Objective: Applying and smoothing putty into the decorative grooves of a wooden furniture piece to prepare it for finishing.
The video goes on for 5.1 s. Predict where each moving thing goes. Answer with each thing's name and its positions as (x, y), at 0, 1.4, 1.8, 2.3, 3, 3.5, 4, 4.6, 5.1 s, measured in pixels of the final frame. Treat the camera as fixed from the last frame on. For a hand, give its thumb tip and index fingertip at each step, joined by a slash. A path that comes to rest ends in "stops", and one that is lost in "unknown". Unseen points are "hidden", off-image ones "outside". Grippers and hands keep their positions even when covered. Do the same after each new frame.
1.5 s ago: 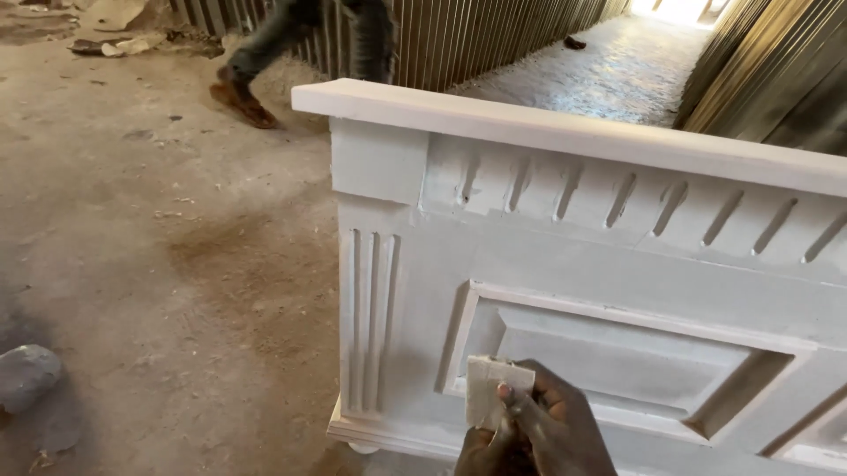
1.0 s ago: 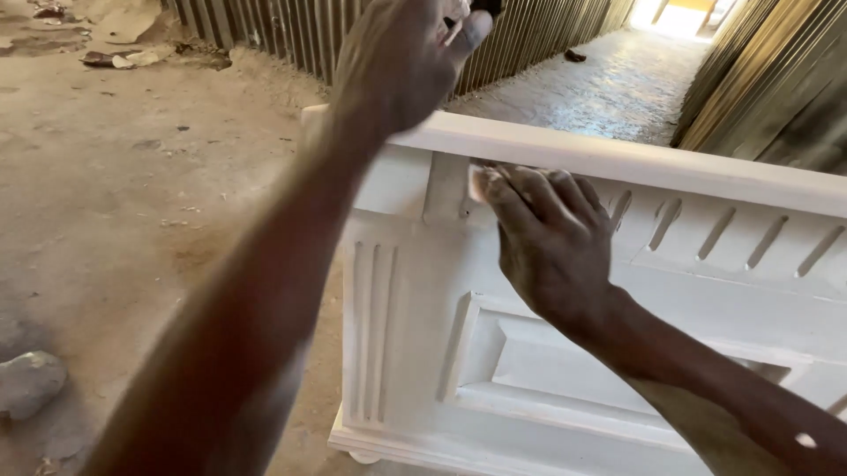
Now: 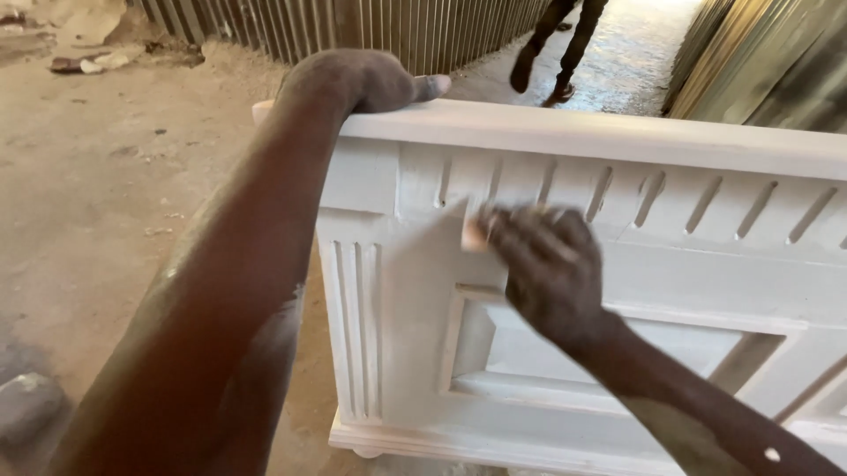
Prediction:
small white plastic putty scraper: (478, 233) (576, 321) (455, 297) (447, 275) (437, 243) (399, 285) (447, 339) (434, 258) outside
left hand: (453, 79)/(397, 94) (460, 76)/(407, 96) (450, 71)/(399, 83) (446, 70)/(396, 82) (449, 67)/(400, 80) (453, 68)/(402, 91) (451, 68)/(407, 82) (465, 63)/(433, 96) (463, 65)/(429, 89)
right hand: (510, 228)/(481, 215) (588, 325)/(589, 327) (467, 309)/(478, 295) (477, 296)/(470, 291) (437, 261)/(456, 251) (410, 276)/(424, 295) (445, 317)/(467, 339) (460, 263)/(442, 252) outside

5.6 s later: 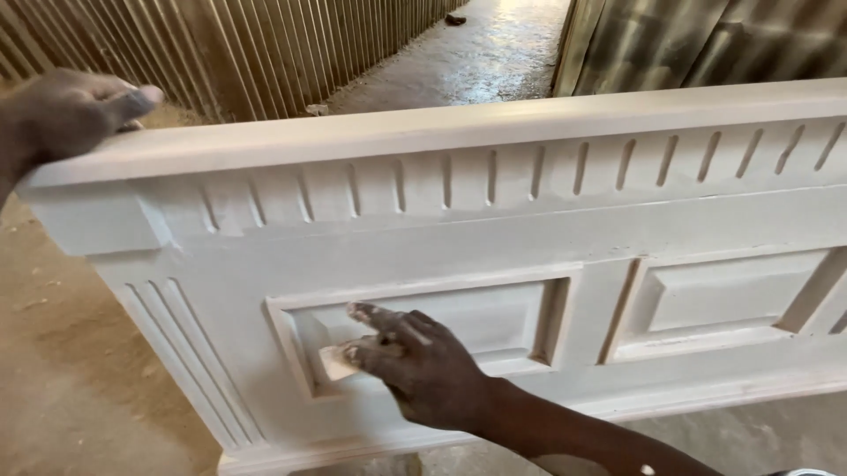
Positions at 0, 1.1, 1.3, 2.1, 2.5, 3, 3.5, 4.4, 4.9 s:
small white plastic putty scraper: (344, 360) (584, 14) (536, 68) (520, 75) (524, 74) stops
left hand: (158, 88)/(149, 114) (596, 46)/(573, 52) (548, 75)/(492, 66) (523, 83)/(474, 67) (529, 81)/(477, 69) (534, 85)/(482, 73) (535, 83)/(478, 76) (532, 81)/(477, 76) (535, 83)/(482, 83)
right hand: (379, 360)/(346, 352) (655, 241)/(669, 227) (622, 220)/(638, 207) (581, 227)/(581, 205) (570, 231)/(567, 208) (572, 257)/(564, 241) (556, 281)/(564, 256) (559, 230)/(560, 222) (560, 259)/(561, 259)

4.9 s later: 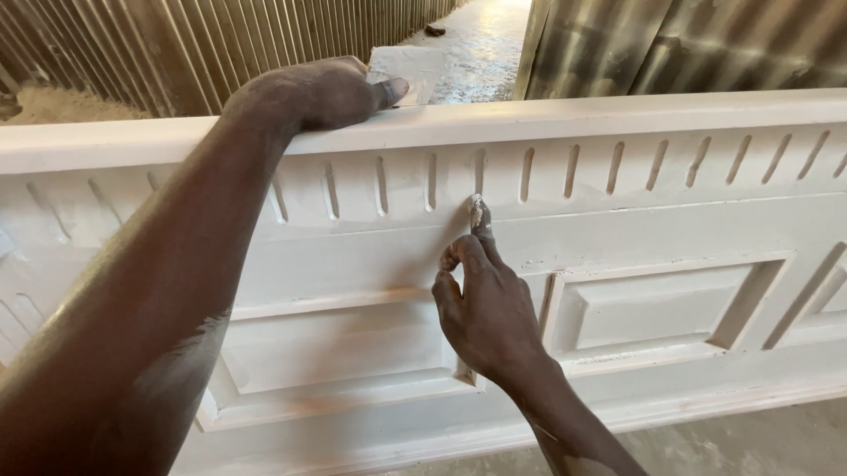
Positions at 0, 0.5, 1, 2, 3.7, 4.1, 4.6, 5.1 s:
left hand: (404, 83)/(364, 84) (398, 80)/(357, 71) (397, 84)/(361, 77) (395, 79)/(355, 67) (414, 82)/(361, 87) (401, 80)/(356, 78) (388, 76)/(345, 69) (389, 73)/(345, 66)
right hand: (448, 275)/(452, 274) (487, 245)/(481, 210) (474, 286)/(467, 242) (474, 236)/(461, 197) outside (698, 342)/(666, 320) (556, 212)/(549, 176) (508, 238)/(514, 198)

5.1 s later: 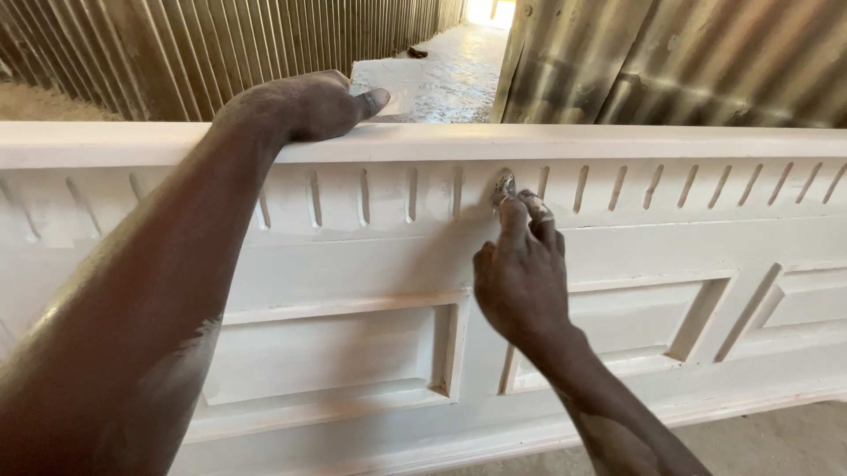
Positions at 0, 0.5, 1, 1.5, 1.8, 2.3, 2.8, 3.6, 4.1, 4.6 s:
left hand: (384, 92)/(340, 82) (383, 94)/(345, 85) (389, 97)/(350, 94) (391, 99)/(353, 105) (391, 99)/(353, 106) (389, 101)/(349, 98) (388, 96)/(345, 88) (396, 98)/(352, 105) (392, 98)/(350, 93) (395, 95)/(349, 101)
right hand: (489, 248)/(495, 211) (502, 260)/(494, 236) (507, 253)/(498, 221) (504, 257)/(495, 219) (502, 262)/(501, 200) (516, 260)/(505, 236) (559, 237)/(552, 206) (548, 274)/(532, 235) (587, 249)/(567, 232) (586, 243)/(572, 207)

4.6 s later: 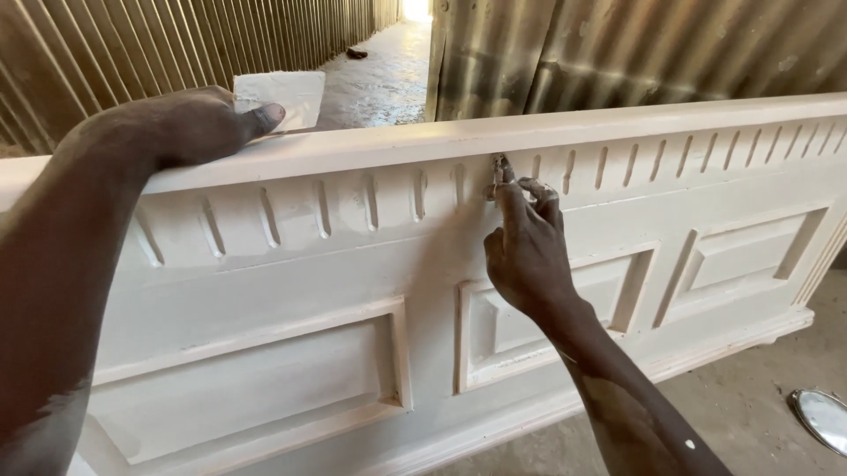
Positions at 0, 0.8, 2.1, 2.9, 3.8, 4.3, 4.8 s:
small white plastic putty scraper: (279, 102) (281, 103) (253, 102) (250, 105) (540, 83) (576, 78) (563, 176)
left hand: (280, 108)/(239, 117) (282, 109)/(241, 133) (262, 106)/(253, 117) (263, 109)/(224, 147) (526, 83)/(507, 119) (529, 88)/(526, 110) (501, 108)/(454, 120)
right hand: (508, 238)/(490, 204) (513, 271)/(498, 236) (521, 230)/(519, 213) (540, 236)/(532, 205) (623, 137)/(613, 126) (577, 101)/(596, 97) (571, 177)/(564, 164)

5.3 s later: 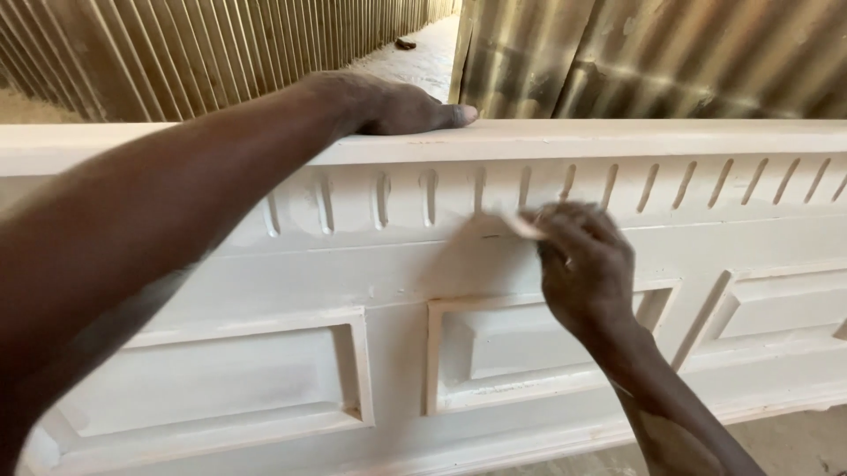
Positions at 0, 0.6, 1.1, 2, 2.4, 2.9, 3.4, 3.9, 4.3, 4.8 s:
small white plastic putty scraper: (525, 226) (508, 189) (459, 194) (258, 259) (378, 261) (357, 295) (446, 278) (472, 273) (526, 282) (556, 252)
left hand: (483, 107)/(431, 118) (474, 113)/(435, 115) (467, 108)/(433, 136) (467, 102)/(432, 110) (466, 107)/(432, 112) (471, 108)/(438, 114) (479, 110)/(432, 117) (469, 113)/(434, 116) (444, 111)/(420, 136) (444, 110)/(423, 134)
right hand: (535, 230)/(526, 210) (527, 204)/(515, 204) (472, 215)/(466, 214) (291, 285)/(263, 258) (378, 277)/(375, 265) (382, 310)/(392, 312) (460, 290)/(453, 218) (486, 288)/(480, 281) (560, 299)/(542, 292) (569, 277)/(550, 256)

